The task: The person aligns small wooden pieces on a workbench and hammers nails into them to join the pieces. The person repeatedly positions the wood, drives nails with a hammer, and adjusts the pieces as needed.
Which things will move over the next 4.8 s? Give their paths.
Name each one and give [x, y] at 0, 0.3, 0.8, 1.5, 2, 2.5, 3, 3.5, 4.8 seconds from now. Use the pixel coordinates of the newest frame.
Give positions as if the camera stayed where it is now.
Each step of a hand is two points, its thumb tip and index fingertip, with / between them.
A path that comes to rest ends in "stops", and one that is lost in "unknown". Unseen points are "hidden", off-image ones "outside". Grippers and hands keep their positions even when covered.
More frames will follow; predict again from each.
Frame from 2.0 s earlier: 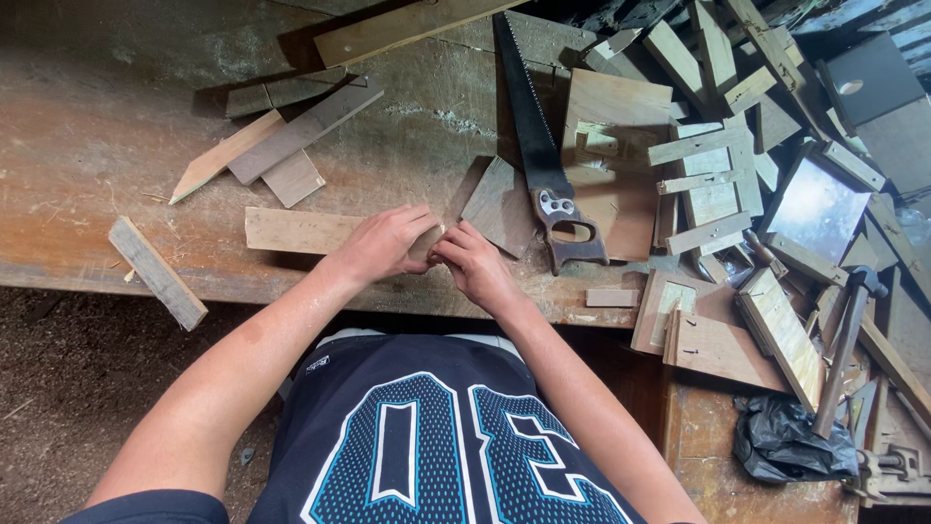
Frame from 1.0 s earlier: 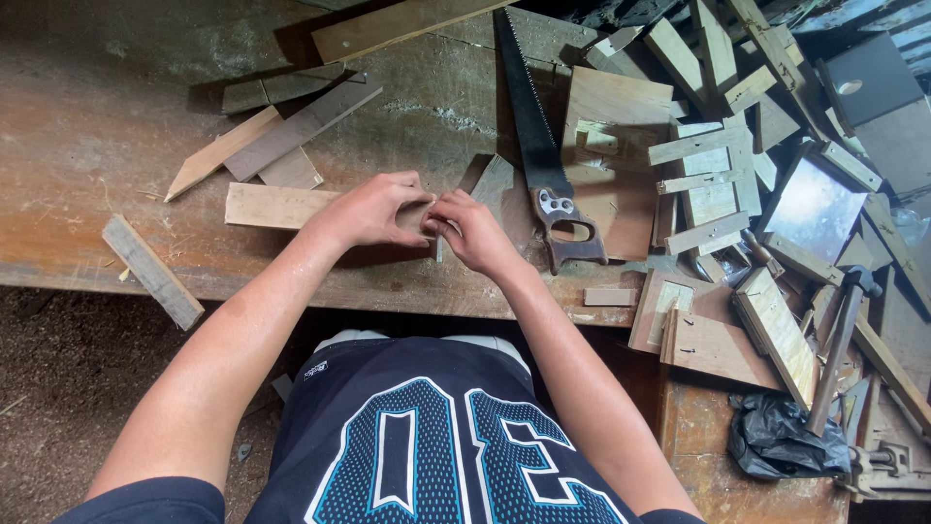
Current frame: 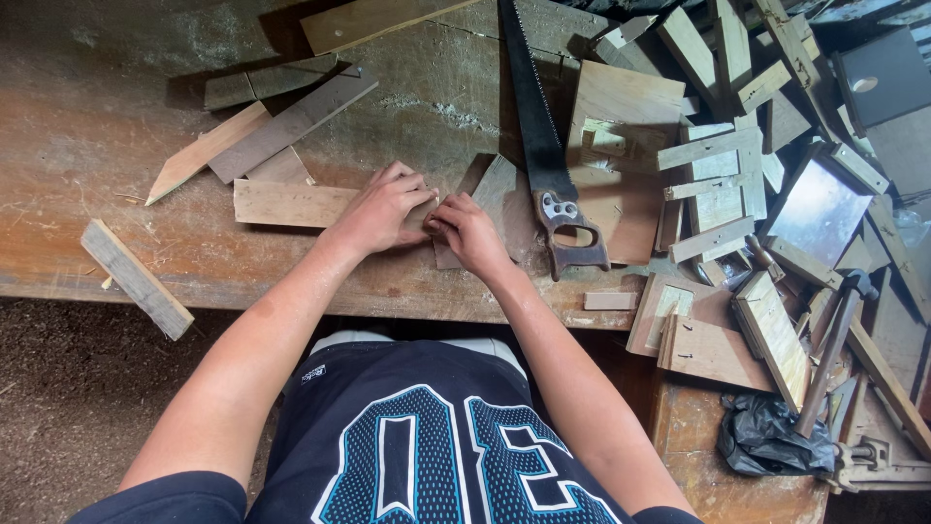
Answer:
long pale wooden plank: [332, 207] [333, 208] [335, 210] [324, 195] [311, 194] [304, 206] stops
small square plywood piece: [445, 253] [446, 254] [446, 255] [440, 239] [426, 252] stops
claw hammer with wooden handle: [835, 344] [835, 344] [835, 344] [835, 344] [835, 344] [835, 344] [834, 337] [809, 333] [860, 369]
left hand: [429, 243]/[435, 192] [426, 240]/[431, 191] [431, 230]/[429, 209] [431, 221]/[433, 206] [426, 221]/[425, 211] [532, 256]/[539, 248] [759, 364]/[766, 362] [758, 372]/[755, 366] [738, 352]/[730, 348]
right hand: [433, 225]/[432, 221] [434, 225]/[431, 219] [436, 227]/[433, 218] [440, 223]/[445, 215] [590, 264]/[596, 262] [744, 354]/[754, 348] [783, 363]/[826, 364] [775, 357]/[796, 363] [813, 387]/[815, 396]

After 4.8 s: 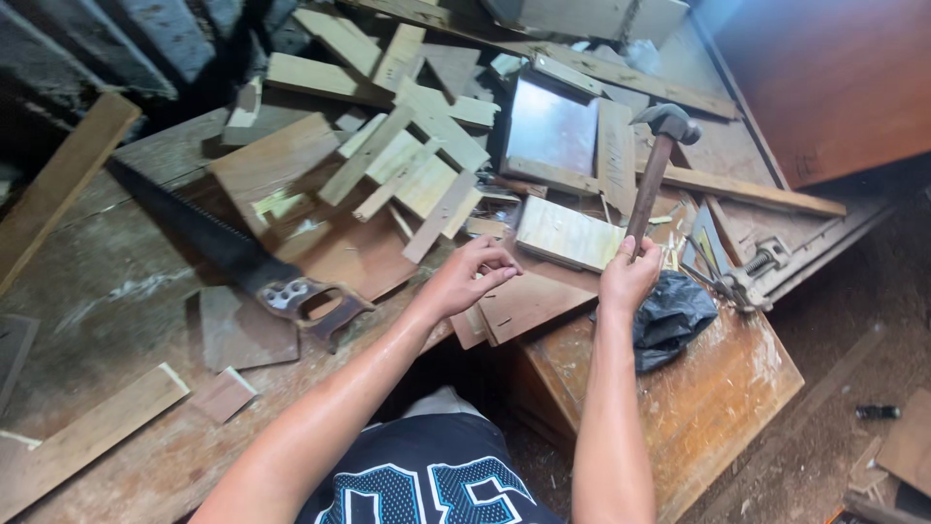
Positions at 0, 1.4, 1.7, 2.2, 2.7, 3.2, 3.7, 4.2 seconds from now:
long pale wooden plank: [84, 437] [84, 437] [84, 437] [84, 437] [84, 437] [84, 437] [96, 458] [106, 450]
small square plywood piece: [224, 396] [224, 396] [224, 396] [221, 401] [209, 393] [188, 391] [185, 390] [177, 391]
claw hammer with wooden handle: [649, 189] [205, 359] [228, 348] [254, 374] [233, 367] [208, 345] [184, 346] [177, 349]
small dark nail: [518, 272] [144, 421] [120, 419] hidden hidden hidden hidden hidden
left hand: [511, 274]/[511, 271] [134, 431]/[140, 421] [121, 423]/[122, 418] [205, 431]/[198, 426] [177, 441]/[176, 439] [124, 424]/[134, 423] [131, 421]/[131, 416] [178, 421]/[131, 378]
right hand: [627, 234]/[638, 238] [176, 414]/[197, 393] [198, 390]/[212, 372] [229, 405]/[253, 382] [195, 415]/[215, 393] [172, 390]/[188, 378] [169, 390]/[192, 368] [165, 393]/[187, 375]

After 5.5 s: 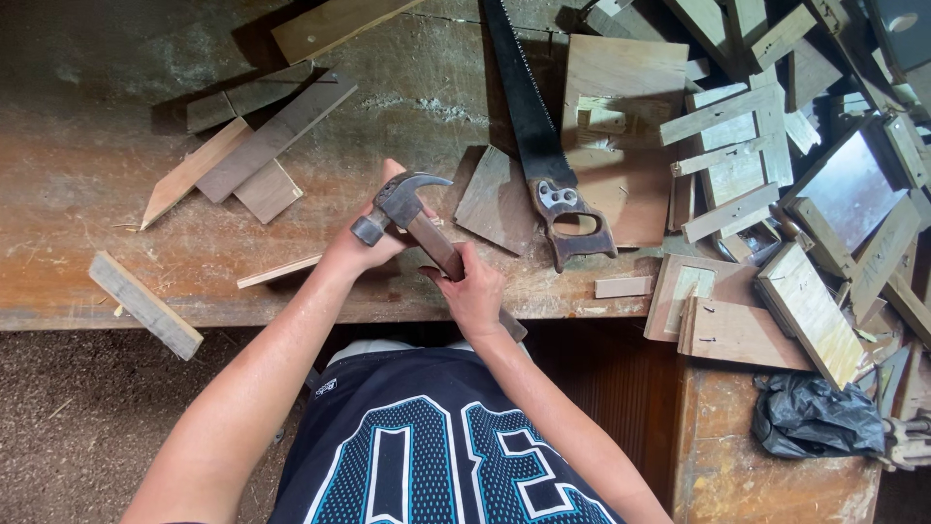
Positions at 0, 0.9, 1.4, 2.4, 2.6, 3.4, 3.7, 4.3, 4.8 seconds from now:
long pale wooden plank: [311, 263] [322, 250] [343, 243] [361, 242] [355, 240] [472, 236] [429, 239] [361, 239] [363, 237]
small square plywood piece: hidden [406, 243] [426, 235] hidden hidden [443, 253] [390, 258] [310, 260] [316, 250]
claw hammer with wooden handle: [439, 249] [470, 194] [478, 184] [469, 181] [469, 181] [518, 196] [475, 193] [403, 175] [401, 177]
left hand: [433, 228]/[409, 190] [405, 196]/[384, 174] [425, 263]/[423, 218] [444, 243]/[457, 188] [433, 227]/[447, 181] [494, 268]/[432, 223] [444, 279]/[349, 234] [362, 292]/[260, 222] [358, 285]/[265, 220]
right hand: [422, 267]/[454, 250] [461, 204]/[484, 193] [469, 196]/[492, 187] [465, 194]/[485, 178] [461, 193]/[479, 179] [480, 265]/[487, 183] [440, 285]/[434, 176] [379, 282]/[374, 179] [373, 280]/[372, 178]

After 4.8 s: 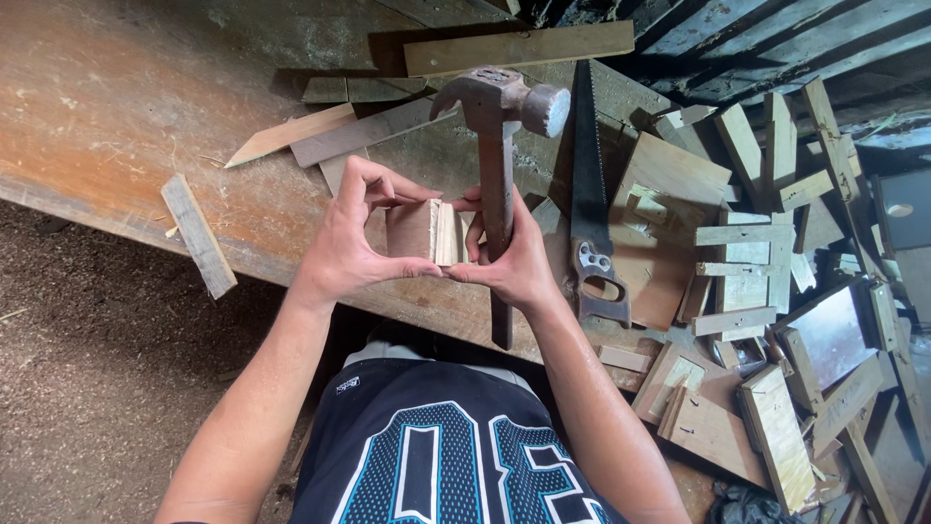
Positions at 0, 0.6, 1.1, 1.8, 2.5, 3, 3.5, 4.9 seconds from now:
long pale wooden plank: [449, 234] [462, 211] [463, 194] [524, 237] [512, 248] [516, 242] [527, 249] [533, 254]
small square plywood piece: [412, 231] [419, 205] [416, 180] [448, 180] [447, 212] [468, 223] [466, 229] [481, 234]
claw hammer with wooden handle: [498, 196] [507, 176] [478, 155] [489, 156] [496, 191] [519, 196] [528, 203] [529, 205]
left hand: [443, 268]/[394, 191] [455, 242]/[413, 162] [450, 220]/[422, 103] [451, 184]/[404, 147] [488, 237]/[442, 149] [509, 265]/[474, 168] [473, 226]/[475, 178] [516, 268]/[502, 193]
right hand: [445, 272]/[470, 191] [450, 251]/[481, 167] [451, 218]/[480, 142] [463, 205]/[488, 148] [485, 250]/[501, 184] [503, 266]/[525, 193] [511, 272]/[534, 203] [512, 267]/[539, 201]

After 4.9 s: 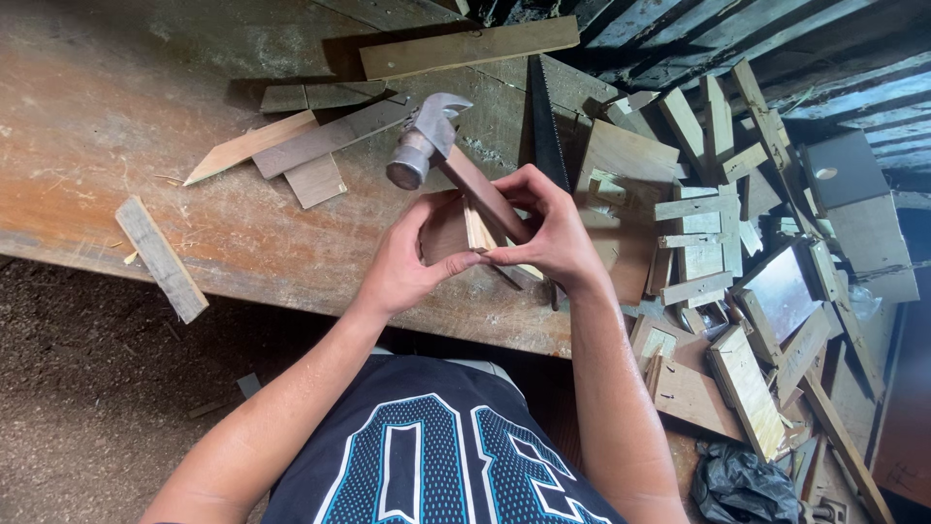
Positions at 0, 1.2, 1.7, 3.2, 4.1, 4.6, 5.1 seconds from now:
long pale wooden plank: [496, 246] [503, 272] [498, 275] [517, 285] [502, 283] [461, 285] [413, 259]
small square plywood piece: [445, 233] [428, 231] [425, 231] [436, 168] stops
claw hammer with wooden handle: [487, 199] [467, 216] [461, 219] [509, 222] [495, 218] [463, 226] [496, 256]
small dark nail: [460, 135] [460, 135] [460, 135] [460, 135] [474, 209] [446, 215] [470, 187]
left hand: [482, 262]/[460, 191] [448, 244]/[444, 218] [444, 247]/[443, 223] [431, 193]/[427, 183] [450, 220]/[448, 218] [442, 227]/[439, 230] [460, 199]/[453, 193]
right hand: [478, 261]/[497, 195] [453, 259]/[462, 208] [448, 258]/[459, 212] [475, 245]/[516, 212] [463, 231]/[505, 204] [433, 232]/[473, 206] [471, 254]/[503, 234]

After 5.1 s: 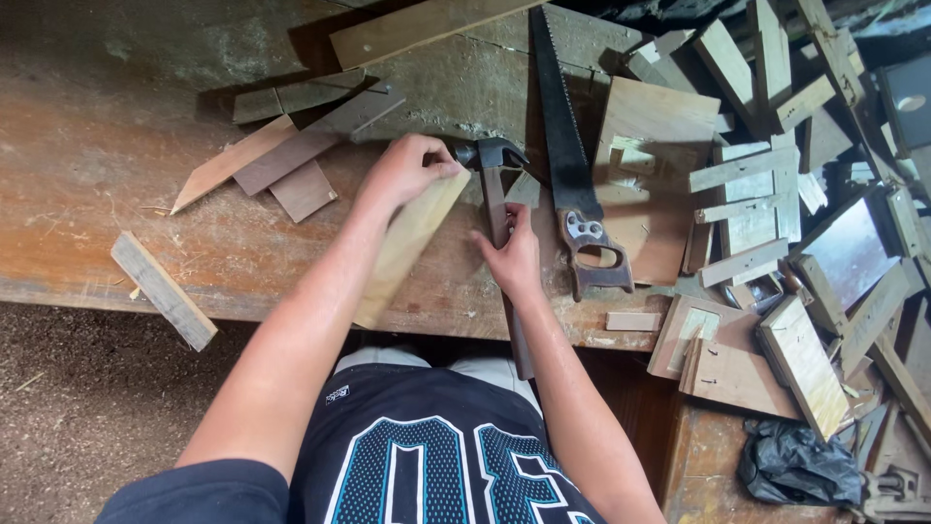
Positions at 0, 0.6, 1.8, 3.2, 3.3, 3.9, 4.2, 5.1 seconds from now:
long pale wooden plank: [407, 245] [363, 247] [339, 250] [363, 237] [364, 237] [358, 232] stops
claw hammer with wooden handle: [500, 233] [508, 227] [518, 289] [528, 296] stops
small dark nail: [457, 167] [427, 201] hidden hidden hidden [446, 216] [448, 214] [454, 212]
left hand: [456, 173]/[449, 165] [427, 202]/[421, 198] [382, 241]/[353, 226] [408, 258]/[389, 220] [423, 240]/[395, 214] [436, 220]/[437, 219] stops
right hand: [472, 233]/[508, 208] [481, 236]/[517, 209] [495, 293]/[504, 280] [504, 296]/[513, 288] stops

